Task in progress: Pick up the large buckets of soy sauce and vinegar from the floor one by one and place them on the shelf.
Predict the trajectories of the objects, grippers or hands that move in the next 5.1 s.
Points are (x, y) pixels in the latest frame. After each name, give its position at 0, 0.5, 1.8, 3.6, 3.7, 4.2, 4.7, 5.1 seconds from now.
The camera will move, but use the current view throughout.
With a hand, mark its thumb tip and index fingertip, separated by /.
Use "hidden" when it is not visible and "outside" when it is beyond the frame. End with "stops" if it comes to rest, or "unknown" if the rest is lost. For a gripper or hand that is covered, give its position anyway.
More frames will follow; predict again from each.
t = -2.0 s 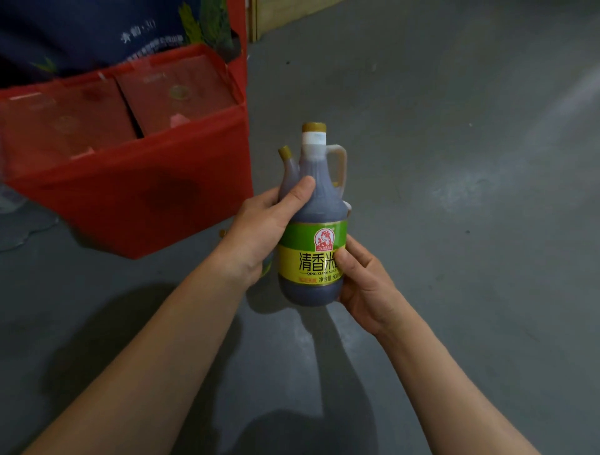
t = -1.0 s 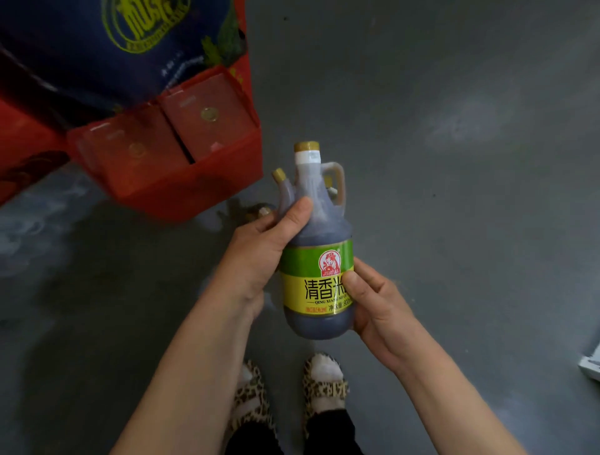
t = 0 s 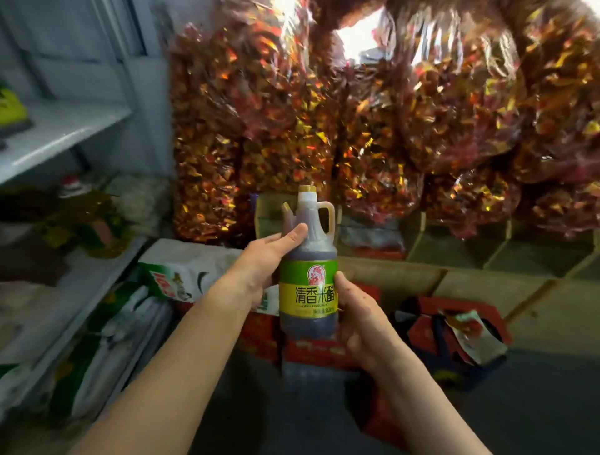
small spouted vinegar bottle with green and yellow label: (308, 270) (173, 182) (47, 109) outside outside outside outside outside
left hand: (306, 228)/(309, 240) (153, 139)/(162, 152) (16, 73)/(14, 78) outside outside (0, 67)/outside (27, 51)/(3, 60) (40, 62)/(7, 51)
right hand: (333, 278)/(314, 279) (182, 172)/(179, 183) (47, 97)/(49, 100) (22, 89)/(18, 89) (21, 87)/(16, 87) (25, 81)/(14, 84) (46, 59)/(49, 64) (51, 60)/(58, 51)

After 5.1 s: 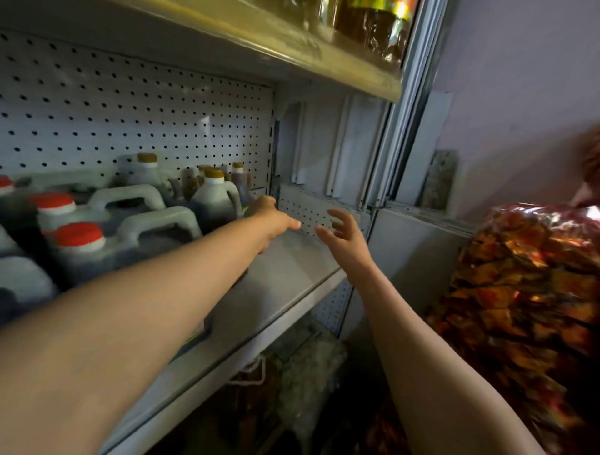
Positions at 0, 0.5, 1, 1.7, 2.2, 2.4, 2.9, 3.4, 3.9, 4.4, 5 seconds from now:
left hand: (301, 222)/(271, 198) (311, 422)/(304, 331) unknown
right hand: (316, 224)/(327, 211) outside/(460, 408) unknown

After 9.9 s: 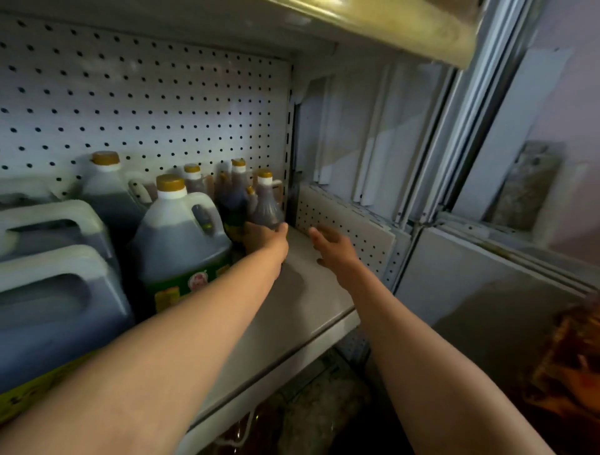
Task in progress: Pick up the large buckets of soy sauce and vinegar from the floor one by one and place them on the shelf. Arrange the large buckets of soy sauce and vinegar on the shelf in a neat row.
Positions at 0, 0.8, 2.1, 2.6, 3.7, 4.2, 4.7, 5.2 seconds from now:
left hand: (282, 222)/(247, 223) outside/(312, 446) unknown
right hand: (308, 229)/(317, 227) outside unknown

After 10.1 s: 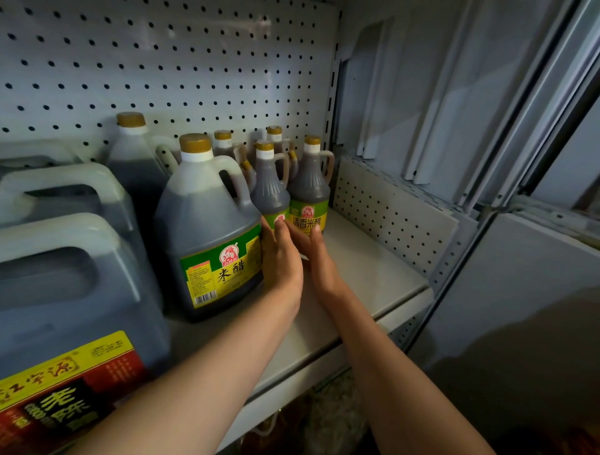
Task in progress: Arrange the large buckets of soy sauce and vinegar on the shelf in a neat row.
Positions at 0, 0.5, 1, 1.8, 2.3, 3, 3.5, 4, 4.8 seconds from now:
large rice vinegar jug with gold cap and green and yellow label: (209, 230) (209, 230) (209, 230) (216, 222) (212, 219) (205, 225) (202, 224) (202, 224) (197, 210)
left hand: (277, 217)/(256, 205) (278, 223)/(259, 211) (278, 219)/(257, 214) (211, 268)/(176, 247) (202, 266)/(162, 241) (208, 291)/(174, 260) (204, 284)/(173, 262) (206, 281)/(178, 261) (196, 260)/(171, 243)
right hand: (310, 222)/(281, 223) (325, 221)/(313, 215) (327, 221)/(314, 213) (258, 227)/(244, 224) (253, 248)/(252, 238) (248, 260)/(254, 230) (251, 260)/(251, 231) (250, 263)/(245, 239) (232, 257)/(225, 248)

